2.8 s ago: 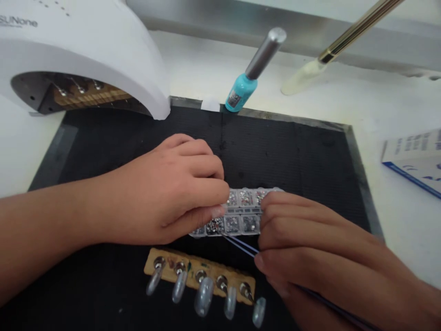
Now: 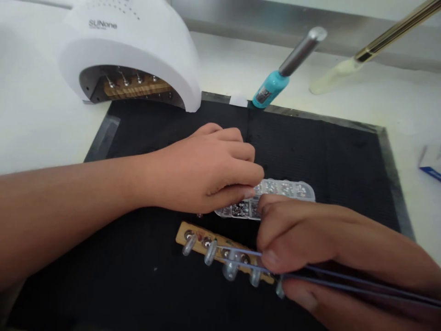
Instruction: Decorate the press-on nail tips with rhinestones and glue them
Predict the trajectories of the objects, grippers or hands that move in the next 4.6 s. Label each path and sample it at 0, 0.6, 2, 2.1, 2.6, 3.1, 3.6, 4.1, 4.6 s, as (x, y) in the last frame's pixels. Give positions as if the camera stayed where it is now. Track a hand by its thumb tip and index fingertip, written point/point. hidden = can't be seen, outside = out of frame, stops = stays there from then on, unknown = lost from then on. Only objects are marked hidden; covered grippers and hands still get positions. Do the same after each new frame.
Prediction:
long purple tweezers: (338, 280) (348, 262) hidden hidden hidden hidden (259, 281) (254, 298) (250, 284)
left hand: (251, 186)/(236, 190) (251, 186)/(236, 190) (256, 195)/(240, 192) (263, 187)/(248, 187) (184, 259)/(189, 261) (188, 254)/(195, 252) (190, 237)/(199, 241) (193, 238)/(198, 246) (187, 245)/(197, 257)
right hand: (271, 270)/(266, 270) (259, 256)/(260, 265) (295, 260)/(285, 257) unknown

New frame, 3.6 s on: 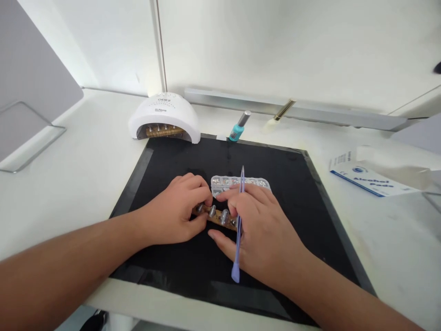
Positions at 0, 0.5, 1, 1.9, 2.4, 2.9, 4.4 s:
long purple tweezers: (240, 222) (237, 226) (236, 224) (234, 224) (234, 223) hidden (274, 217)
left hand: (201, 212)/(207, 211) (202, 211)/(206, 214) (200, 212)/(206, 216) (202, 212)/(206, 213) (203, 214)/(209, 214) (206, 216)/(216, 202) (206, 220)/(218, 207)
right hand: (218, 225)/(227, 217) (219, 214)/(226, 223) stops

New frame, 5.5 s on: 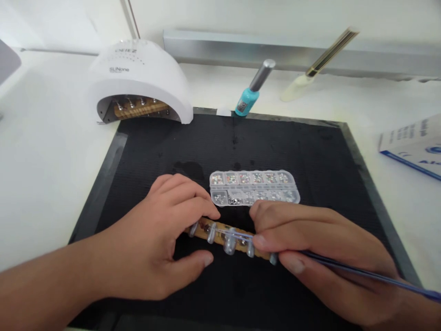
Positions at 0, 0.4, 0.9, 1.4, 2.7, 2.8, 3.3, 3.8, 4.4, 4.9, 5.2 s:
long purple tweezers: (327, 262) (328, 262) (329, 261) (328, 263) (380, 262) (376, 255) hidden outside (344, 203) (336, 206) (331, 207)
right hand: (278, 255)/(251, 249) (280, 255)/(255, 250) (279, 253)/(255, 250) (274, 253)/(252, 252) (294, 233)/(303, 224) (289, 221)/(300, 215) unknown

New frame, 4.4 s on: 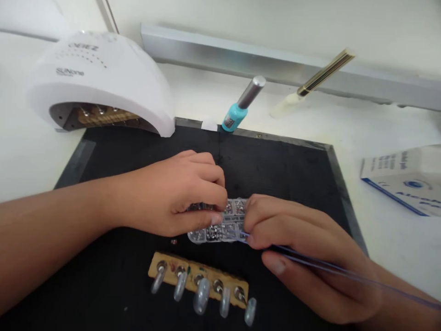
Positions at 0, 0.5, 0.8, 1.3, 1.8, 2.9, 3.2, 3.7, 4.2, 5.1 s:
long purple tweezers: (324, 267) (315, 264) (310, 265) (309, 261) (309, 262) (306, 266) (306, 266) (341, 286) (341, 271) (320, 279)
left hand: (221, 217)/(213, 218) (222, 216)/(215, 219) (222, 214)/(214, 219) (223, 216)/(214, 219) (223, 215)/(215, 220) (223, 215)/(215, 220) (222, 215)/(216, 220) (220, 216)/(214, 219) (217, 210)/(215, 208) (220, 215)/(213, 219)
right hand: (257, 250)/(250, 254) (253, 246)/(246, 251) (251, 250)/(247, 253) (248, 244)/(244, 248) (251, 249)/(241, 247) (248, 250)/(240, 251) (249, 250)/(242, 254) (266, 263)/(258, 270) (262, 242)/(255, 250) (247, 250)/(242, 255)

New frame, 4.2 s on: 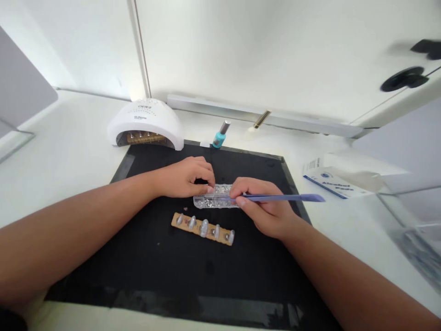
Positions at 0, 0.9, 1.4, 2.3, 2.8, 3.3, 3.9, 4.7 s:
long purple tweezers: (265, 198) (257, 202) (257, 202) (257, 202) (251, 221) (250, 218) (255, 219) (246, 273)
left hand: (213, 190)/(212, 191) (215, 192)/(211, 196) (215, 192)/(212, 196) (214, 191)/(211, 197) (214, 192)/(210, 197) (214, 192)/(210, 197) (215, 191)/(211, 195) (186, 193)/(189, 197)
right hand: (235, 194)/(232, 200) (229, 202)/(226, 203) (230, 203)/(226, 204) (230, 204)/(225, 203) (232, 211)/(229, 221) (234, 206)/(232, 219) (238, 212)/(232, 218) (226, 248)/(217, 253)

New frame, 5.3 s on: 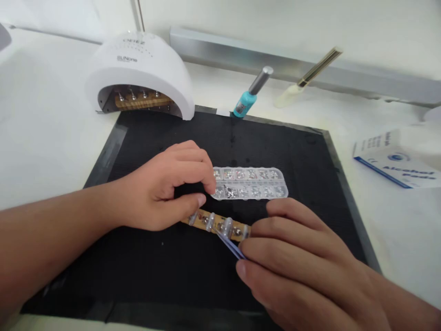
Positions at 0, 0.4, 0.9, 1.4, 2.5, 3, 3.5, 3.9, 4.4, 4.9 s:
long purple tweezers: (286, 304) (278, 299) (279, 299) (280, 295) (285, 282) (294, 285) hidden (312, 166) (287, 176) (285, 158)
left hand: (200, 192)/(211, 199) (199, 193)/(210, 199) (200, 195)/(210, 200) (202, 195)/(211, 198) (203, 195)/(212, 198) (202, 196)/(211, 198) (177, 173)/(187, 174) (169, 228)/(184, 219) (182, 220)/(188, 210) (182, 217)/(187, 212)
right hand: (250, 261)/(242, 272) (253, 262)/(237, 271) (254, 266)/(238, 273) (253, 257)/(240, 267) (260, 262)/(242, 264) (256, 261)/(246, 263) (352, 257)/(319, 246) (247, 186)/(243, 194) (228, 196)/(224, 202) (238, 185)/(232, 185)

